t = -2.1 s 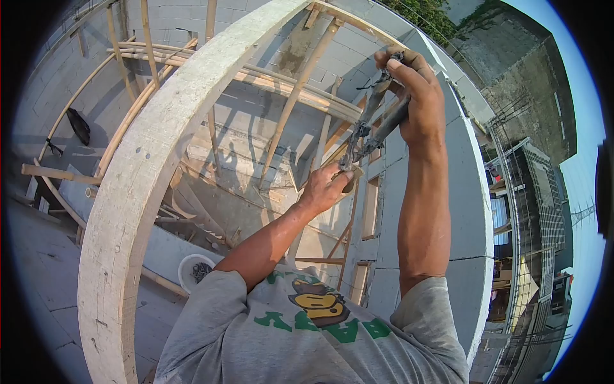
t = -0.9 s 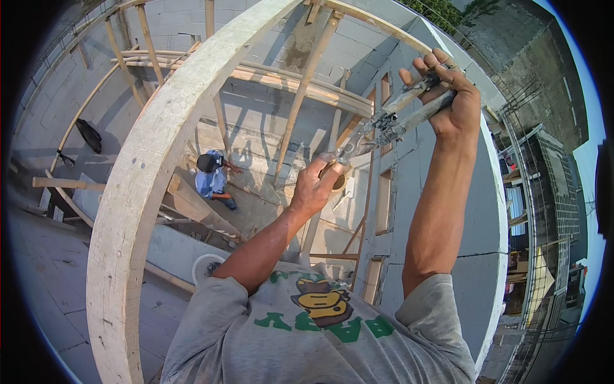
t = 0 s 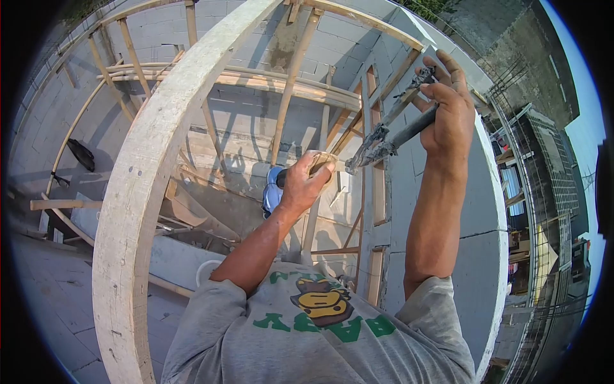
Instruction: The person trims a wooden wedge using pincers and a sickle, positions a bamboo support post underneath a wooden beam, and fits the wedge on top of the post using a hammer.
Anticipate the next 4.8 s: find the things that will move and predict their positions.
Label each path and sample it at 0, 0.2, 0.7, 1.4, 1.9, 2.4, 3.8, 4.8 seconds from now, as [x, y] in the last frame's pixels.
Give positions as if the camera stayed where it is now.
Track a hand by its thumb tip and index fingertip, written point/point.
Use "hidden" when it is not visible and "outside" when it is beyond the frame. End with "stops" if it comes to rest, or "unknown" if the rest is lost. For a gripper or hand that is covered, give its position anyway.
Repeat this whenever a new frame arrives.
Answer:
metal pincers with wrapped handles: [393, 127] [382, 122] [366, 134] [382, 119] [367, 113] [362, 112] [350, 101] [346, 101]
small wooden wedge: [322, 160] [322, 159] [321, 161] [322, 154] [318, 152] [319, 152] [322, 146] [318, 161]
left hand: [332, 166]/[330, 159] [332, 165]/[327, 154] [331, 166]/[329, 155] [326, 158]/[323, 149] [325, 158]/[323, 148] [325, 157]/[322, 146] [336, 150]/[324, 142] [329, 165]/[324, 159]
right hand: [429, 88]/[436, 54] [418, 79]/[427, 46] [403, 92]/[396, 66] [423, 86]/[429, 57] [402, 72]/[408, 43] [400, 55]/[405, 43] [359, 41]/[359, 40] [344, 33]/[344, 36]

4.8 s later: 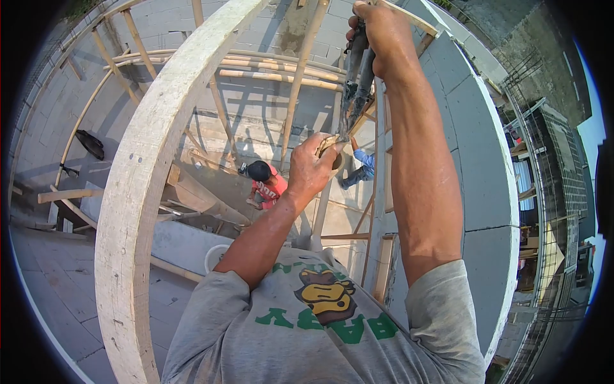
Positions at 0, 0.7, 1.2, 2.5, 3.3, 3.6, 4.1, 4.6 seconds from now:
metal pincers with wrapped handles: [357, 82] [353, 94] [343, 116] [379, 98] [388, 146] [396, 158] [400, 180] [407, 185]
bamboo support post: [327, 171] [329, 182] [322, 179] [325, 180] [336, 177] [335, 176] [342, 182] [345, 182]
small wooden wedge: [327, 144] [331, 156] [324, 155] [335, 140] [344, 140] [348, 140] [353, 140] [356, 139]
left hand: [339, 149]/[334, 142] [342, 160]/[333, 150] [335, 158]/[324, 145] [348, 148]/[344, 140] [355, 147]/[356, 141] [358, 147]/[356, 140] [364, 147]/[363, 143] [368, 145]/[364, 140]
right hand: [353, 10]/[353, 14] [344, 33]/[342, 41] [332, 72]/[332, 81] [389, 46]/[402, 29] [385, 134]/[447, 97] [380, 164]/[452, 134] [372, 198]/[435, 191] [371, 206]/[428, 207]

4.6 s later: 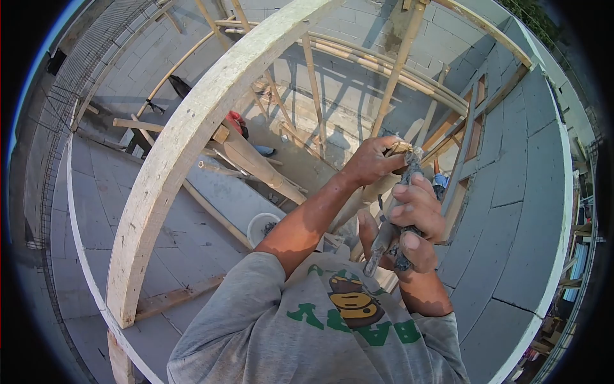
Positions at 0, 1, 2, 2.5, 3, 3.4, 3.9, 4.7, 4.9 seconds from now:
metal pincers with wrapped handles: [400, 206] [410, 199] [374, 206] [433, 139] [426, 155] [398, 106] [354, 56] [443, 99] [444, 121]
bamboo support post: [374, 189] [387, 181] [366, 184] [355, 183] [340, 180] [352, 181] [356, 180] [344, 175] [351, 183]
small wooden wedge: [398, 149] [412, 144] [391, 147] [374, 145] [356, 143] [371, 146] [367, 142] [361, 135] [371, 145]
left hand: [407, 158]/[409, 152] [404, 138]/[420, 150] [380, 139]/[400, 154] [363, 143]/[387, 150] [344, 136]/[364, 143] [357, 139]/[377, 150] [363, 143]/[381, 147] [347, 136]/[371, 135] [362, 153]/[382, 143]
right hand: [362, 216]/[398, 238] [370, 217]/[396, 233] [333, 228]/[404, 208] [501, 113]/[488, 98] [497, 167]/[485, 153] [421, 47]/[424, 49] [325, 44]/[352, 32] [474, 57]/[475, 53] [494, 79]/[489, 73]

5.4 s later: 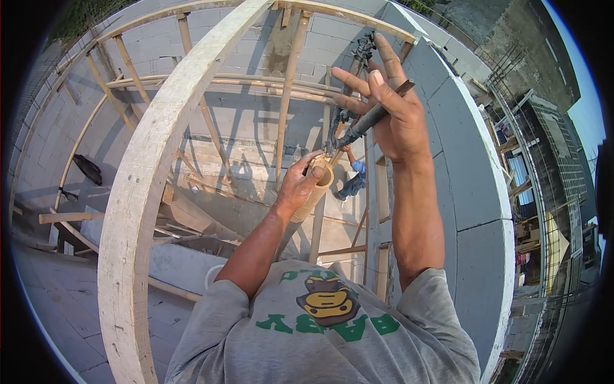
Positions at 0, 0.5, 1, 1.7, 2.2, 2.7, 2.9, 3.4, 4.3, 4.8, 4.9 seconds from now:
metal pincers with wrapped handles: [358, 108] [351, 108] [355, 120] [356, 107] [375, 109] [357, 156] [339, 171] [366, 135] [318, 92] [316, 172] [308, 185]
bamboo support post: [312, 197] [309, 196] [316, 193] [320, 189] [314, 184] [340, 169] [333, 173] [322, 191] [305, 176] [320, 174] [326, 175]
left hand: [319, 170]/[324, 155] [320, 166]/[328, 153] [327, 159]/[332, 164] [323, 154]/[327, 171] [308, 131]/[326, 145] [329, 127]/[341, 147] [319, 130]/[337, 148] [322, 152]/[334, 175] [299, 135]/[318, 149] [301, 124]/[324, 140] [307, 126]/[331, 143]
right hand: [376, 72]/[375, 44] [383, 66]/[369, 40] [381, 91]/[378, 53] [381, 62]/[369, 46] [353, 107]/[367, 87] [319, 204]/[348, 197] [304, 225]/[327, 226] [384, 131]/[392, 104] [318, 39]/[324, 39] [289, 227]/[298, 230] [288, 234]/[289, 239]

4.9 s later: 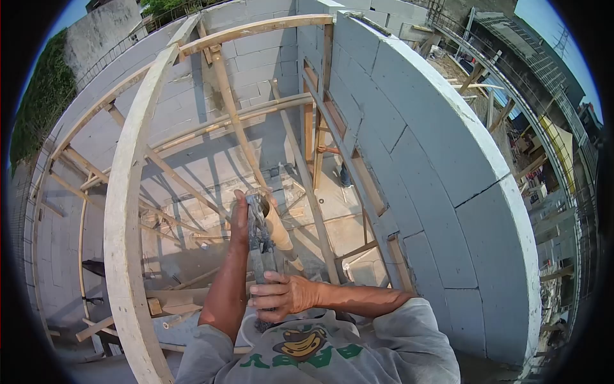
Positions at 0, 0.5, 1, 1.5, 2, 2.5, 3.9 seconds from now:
metal pincers with wrapped handles: [261, 252] [266, 203] [317, 183] [356, 210] [347, 269] [400, 250] [551, 223]
bamboo support post: [277, 230] [285, 241] [273, 254] [265, 257] [276, 262] [284, 260] [293, 249]
small wooden wedge: hidden [275, 204] [264, 216] [254, 221] [253, 228] [250, 224] [259, 211]
left hand: [235, 192]/[270, 192] [268, 205]/[282, 215] [244, 215]/[269, 226] [240, 221]/[263, 210] [247, 218]/[254, 219] [250, 213]/[256, 214] [259, 196]/[262, 199]
right hand: [264, 303]/[261, 314] [316, 126]/[300, 104] [378, 140]/[368, 133] [393, 178]/[406, 130] [357, 252]/[347, 209] [417, 237]/[415, 191] [564, 160]/[558, 165]

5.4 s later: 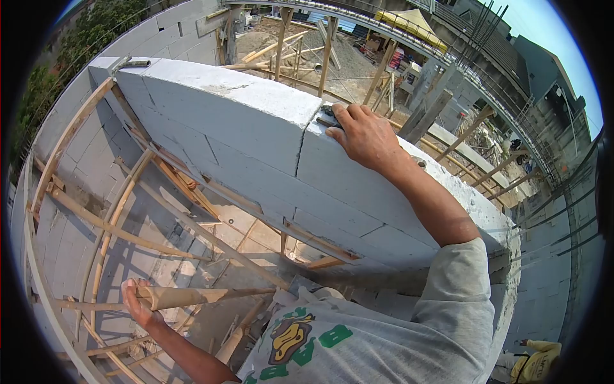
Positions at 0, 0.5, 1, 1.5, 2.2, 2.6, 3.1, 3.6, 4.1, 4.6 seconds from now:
bamboo support post: [190, 297] [180, 294] [173, 290] [172, 296] [180, 308] [173, 321] [174, 321] [162, 326] [161, 323] [168, 317]
small wooden wedge: [142, 291] [141, 288] [132, 282] [133, 285] [136, 298] [139, 310] [136, 313] [132, 316] [131, 311] [132, 307]
left hand: [127, 284]/[132, 281] [130, 282]/[131, 277] [119, 273]/[126, 273] [122, 277]/[128, 276] [121, 290]/[129, 286] [127, 305]/[132, 294] [123, 308]/[127, 304] [125, 310]/[129, 305] [123, 304]/[129, 299] [122, 302]/[126, 299]

